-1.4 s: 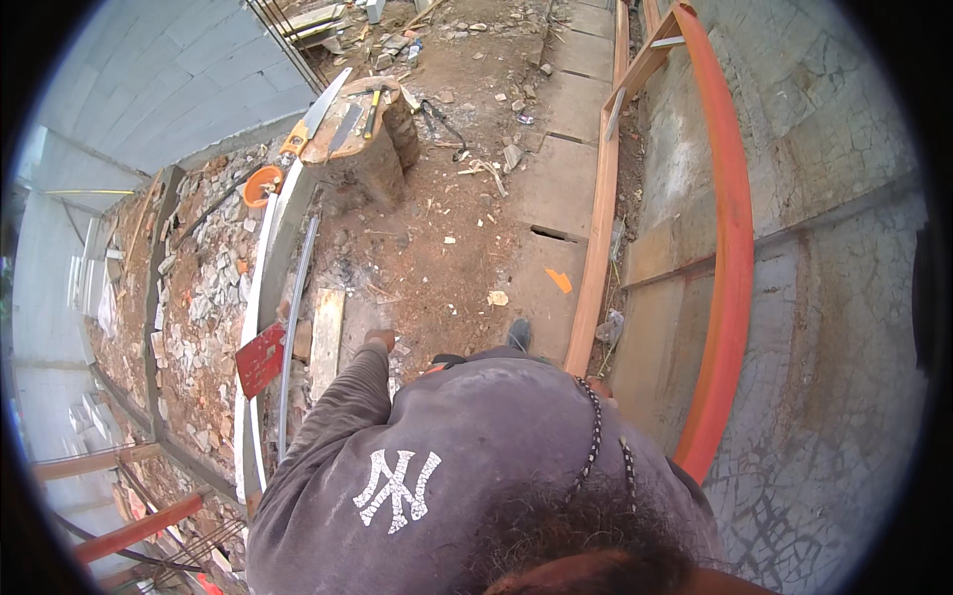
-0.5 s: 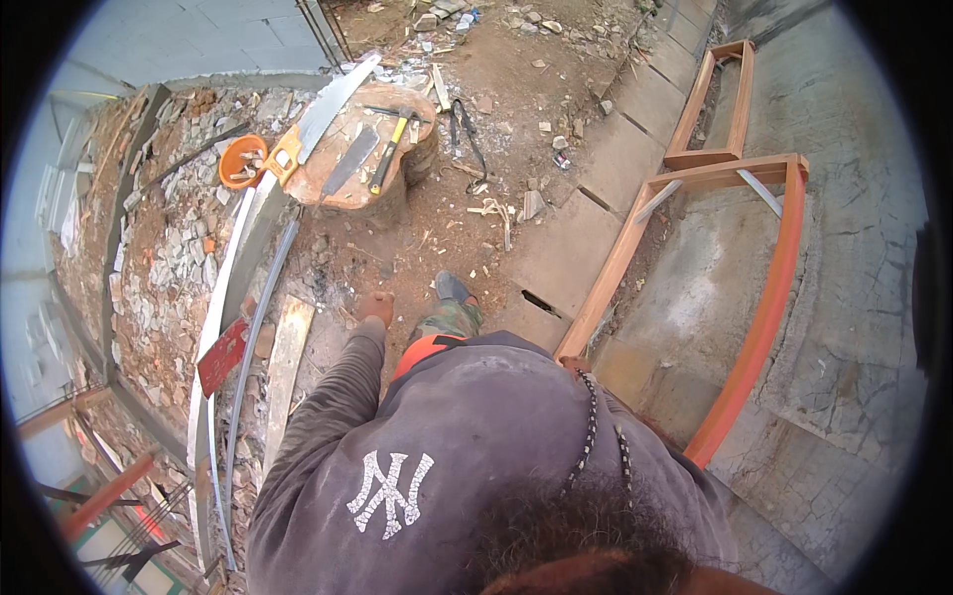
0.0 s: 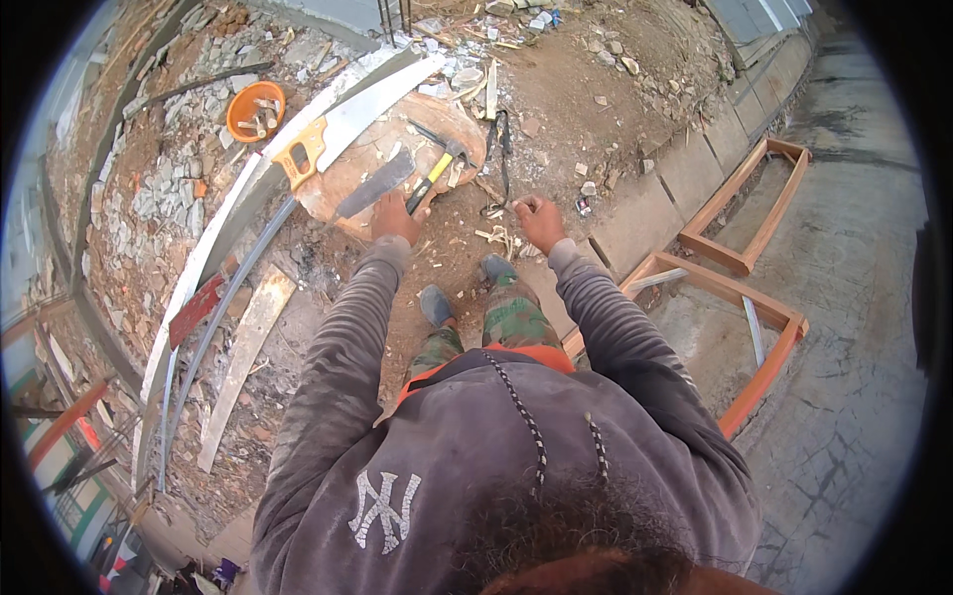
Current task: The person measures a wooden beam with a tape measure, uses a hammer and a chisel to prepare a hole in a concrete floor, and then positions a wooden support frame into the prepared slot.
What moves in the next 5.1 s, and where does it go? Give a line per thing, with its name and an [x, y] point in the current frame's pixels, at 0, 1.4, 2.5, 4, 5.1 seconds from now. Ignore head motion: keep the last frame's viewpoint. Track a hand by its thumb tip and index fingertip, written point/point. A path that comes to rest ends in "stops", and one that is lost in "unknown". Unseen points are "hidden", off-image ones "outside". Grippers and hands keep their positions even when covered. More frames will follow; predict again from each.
short steel rod: [426, 132] [434, 143] [443, 133] [488, 482] hidden
short steel rod: [423, 134] [430, 147] [445, 152] hidden hidden
claw hammer with yellow and black handle: [432, 177] [387, 173] [402, 177] hidden hidden
left hand: [426, 211]/[405, 198] [407, 186]/[391, 196] [501, 354]/[501, 359] [485, 480]/[495, 467] [408, 494]/[410, 491]
right hand: [516, 206]/[519, 210] [449, 154]/[457, 150] [454, 144]/[463, 136] [445, 242]/[440, 236] [308, 386]/[304, 379]

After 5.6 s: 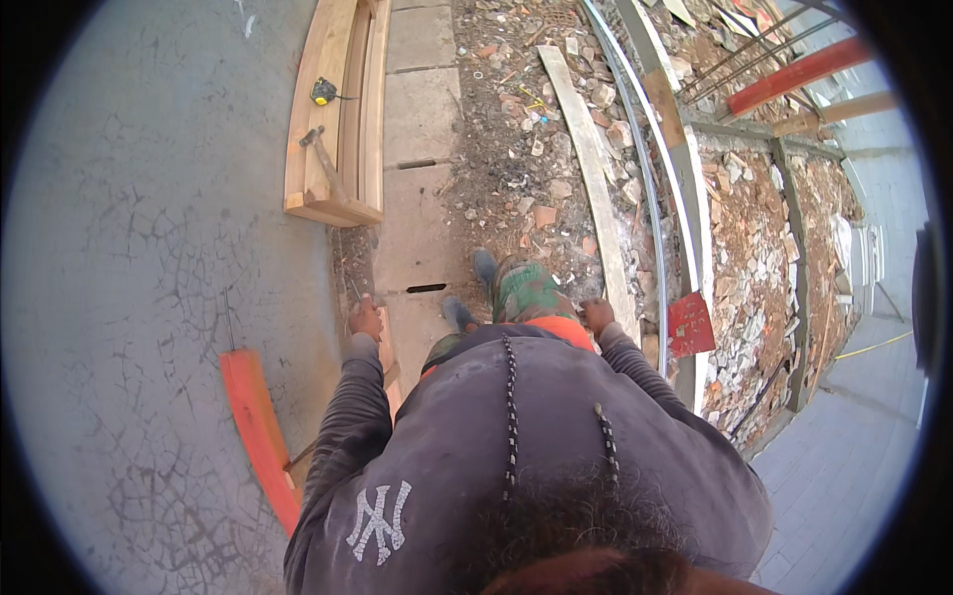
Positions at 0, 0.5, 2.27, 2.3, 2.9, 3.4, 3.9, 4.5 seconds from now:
ball-peen hammer with wooden handle: [326, 164] [326, 164] [395, 240] [394, 240] [369, 294] [369, 294] [369, 294] [397, 249]
short steel rod: [359, 300] [397, 380] [349, 459] [347, 453] hidden hidden hidden [398, 449]
large wooden door frame with cross brace: [310, 461] [310, 461] [353, 453] [350, 454] [355, 473] [374, 453] [365, 466] [380, 445]
left hand: [368, 296]/[381, 308] [403, 371]/[411, 386] [332, 434]/[344, 454] [331, 433]/[342, 453] [344, 437]/[348, 455] [371, 443]/[370, 461] [361, 435]/[362, 450] [394, 439]/[393, 445]
right hand: [580, 313]/[580, 311] [394, 187]/[406, 193] [413, 231]/[410, 227] [413, 231]/[410, 226] [270, 357]/[229, 350] [311, 406]/[285, 415] [314, 352]/[295, 353] [420, 243]/[412, 231]

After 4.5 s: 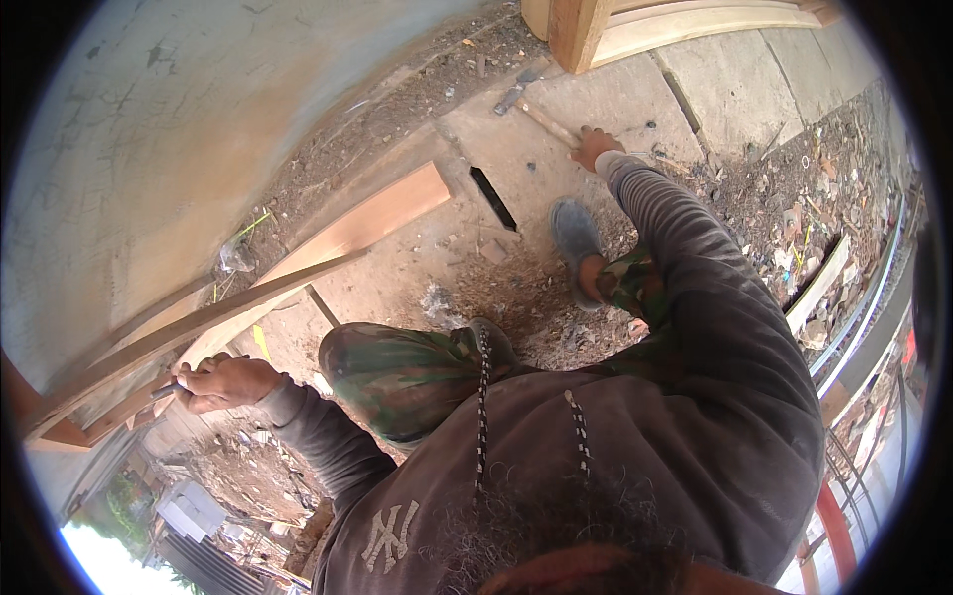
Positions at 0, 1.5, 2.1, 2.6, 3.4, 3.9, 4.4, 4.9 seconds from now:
ball-peen hammer with wooden handle: [548, 123] [551, 184] [551, 185] [558, 179] [557, 173] [549, 177] [559, 173] [562, 168]
short steel rod: [168, 390] [465, 147] stops
left hand: [174, 370]/[175, 363] [470, 148]/[468, 146] [465, 149]/[464, 142] [464, 146]/[463, 141] [464, 147]/[464, 144] [466, 150]/[467, 148] stops
right hand: [577, 158]/[589, 136] [535, 193]/[537, 201] [540, 200]/[553, 197] [544, 181]/[540, 192] [543, 175]/[539, 188] [535, 175]/[532, 194] [546, 170]/[545, 192] [549, 165]/[548, 183]

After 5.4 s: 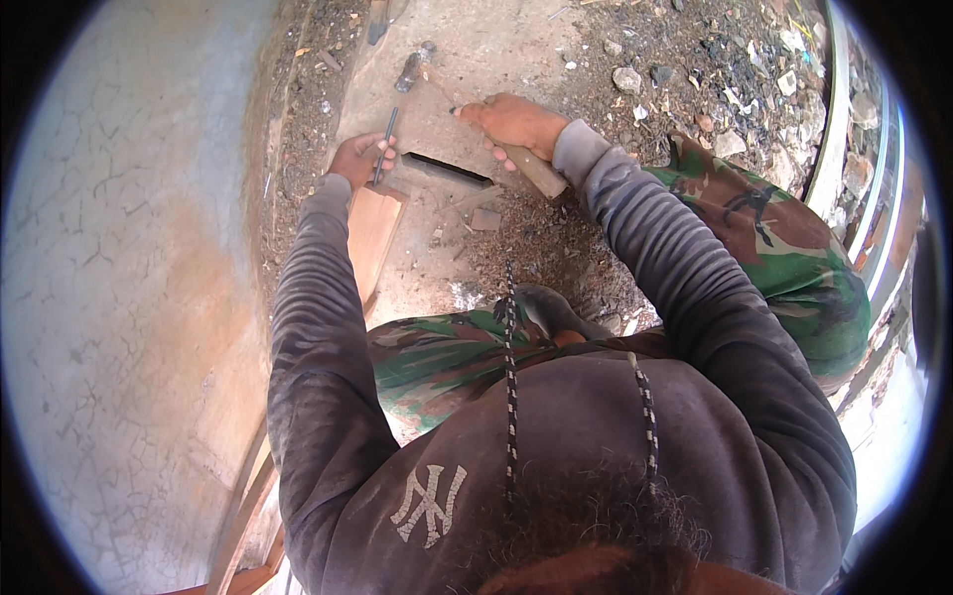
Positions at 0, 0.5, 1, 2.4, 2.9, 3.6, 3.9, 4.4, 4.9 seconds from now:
ball-peen hammer with wooden handle: [472, 116] [479, 105] [489, 119] [499, 92] [505, 82] [523, 42] [509, 46] [512, 33] [518, 29]
left hand: [384, 145]/[392, 144] [386, 144]/[395, 143] [390, 145]/[400, 147] [391, 154]/[386, 156] [391, 156]/[386, 160] [392, 156]/[387, 155] [391, 158]/[388, 159] stops
right hand: [458, 114]/[477, 131] [464, 104]/[479, 123] [473, 117]/[483, 136] [484, 85]/[500, 105] [489, 74]/[502, 95] [498, 40]/[506, 59] [490, 48]/[508, 66] [484, 31]/[499, 55] [491, 21]/[506, 44]

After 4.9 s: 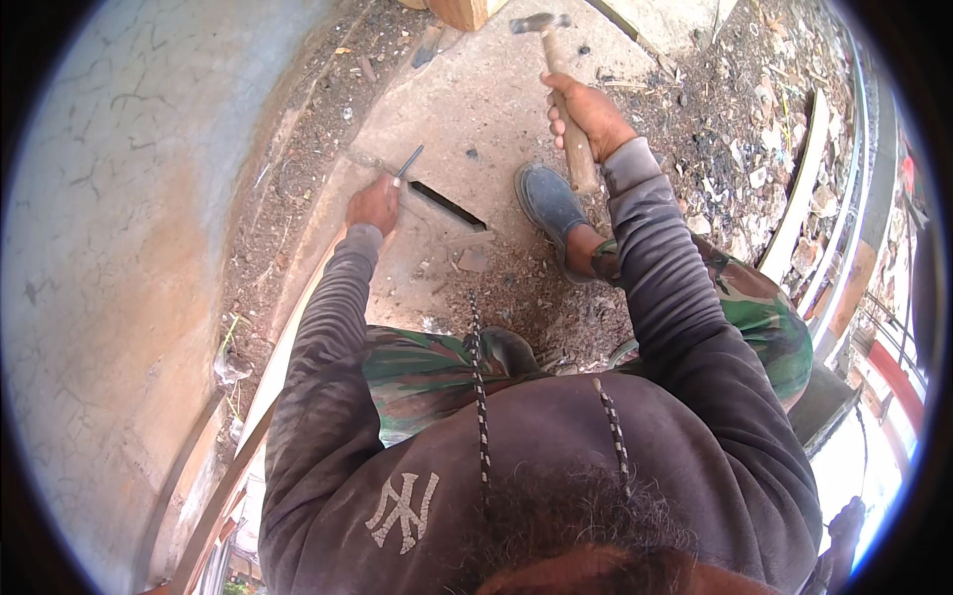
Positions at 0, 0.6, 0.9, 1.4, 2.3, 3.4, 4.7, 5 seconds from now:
ball-peen hammer with wooden handle: [561, 97] [591, 93] [528, 138] [540, 128] [493, 177] [527, 136] [529, 133] [572, 81]
right hand: [542, 83]/[545, 106] [561, 84]/[555, 102] [514, 132]/[518, 149] [526, 119]/[530, 134] [484, 171]/[492, 184] [512, 130]/[520, 143] [528, 123]/[526, 139] [549, 83]/[550, 98]

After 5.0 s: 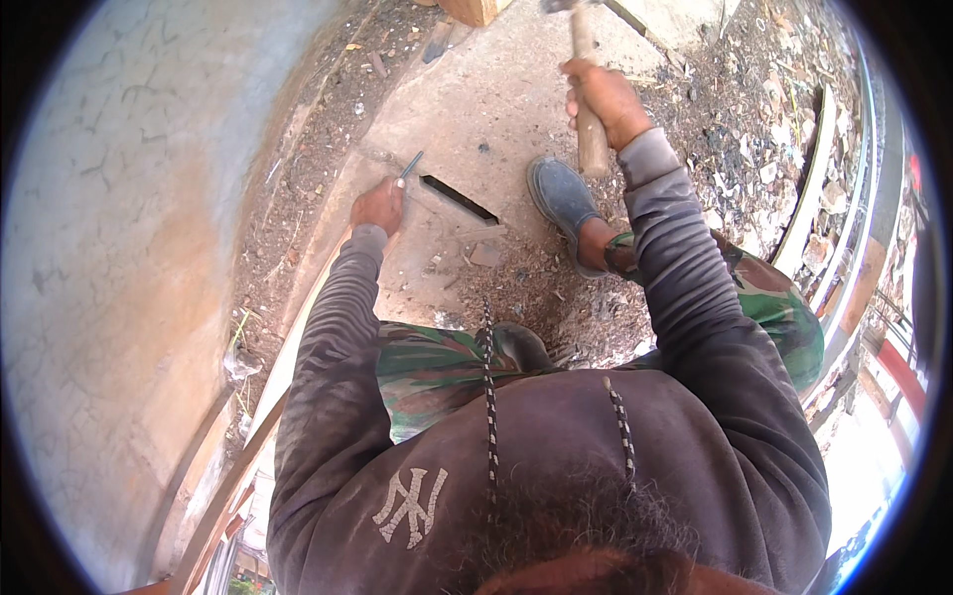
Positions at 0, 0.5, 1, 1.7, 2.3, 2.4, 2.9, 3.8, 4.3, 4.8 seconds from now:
ball-peen hammer with wooden handle: [585, 74] [584, 68] [589, 72] [544, 126] [500, 175] [507, 162] [511, 158] [525, 151] [493, 186] [573, 91]
right hand: [563, 76]/[564, 92] [559, 61]/[557, 78] [568, 69]/[563, 85] [539, 115]/[535, 131] [489, 176]/[494, 189] [498, 166]/[502, 181] [501, 164]/[505, 172] [507, 145]/[511, 161] [475, 177]/[491, 204] [559, 71]/[556, 99]

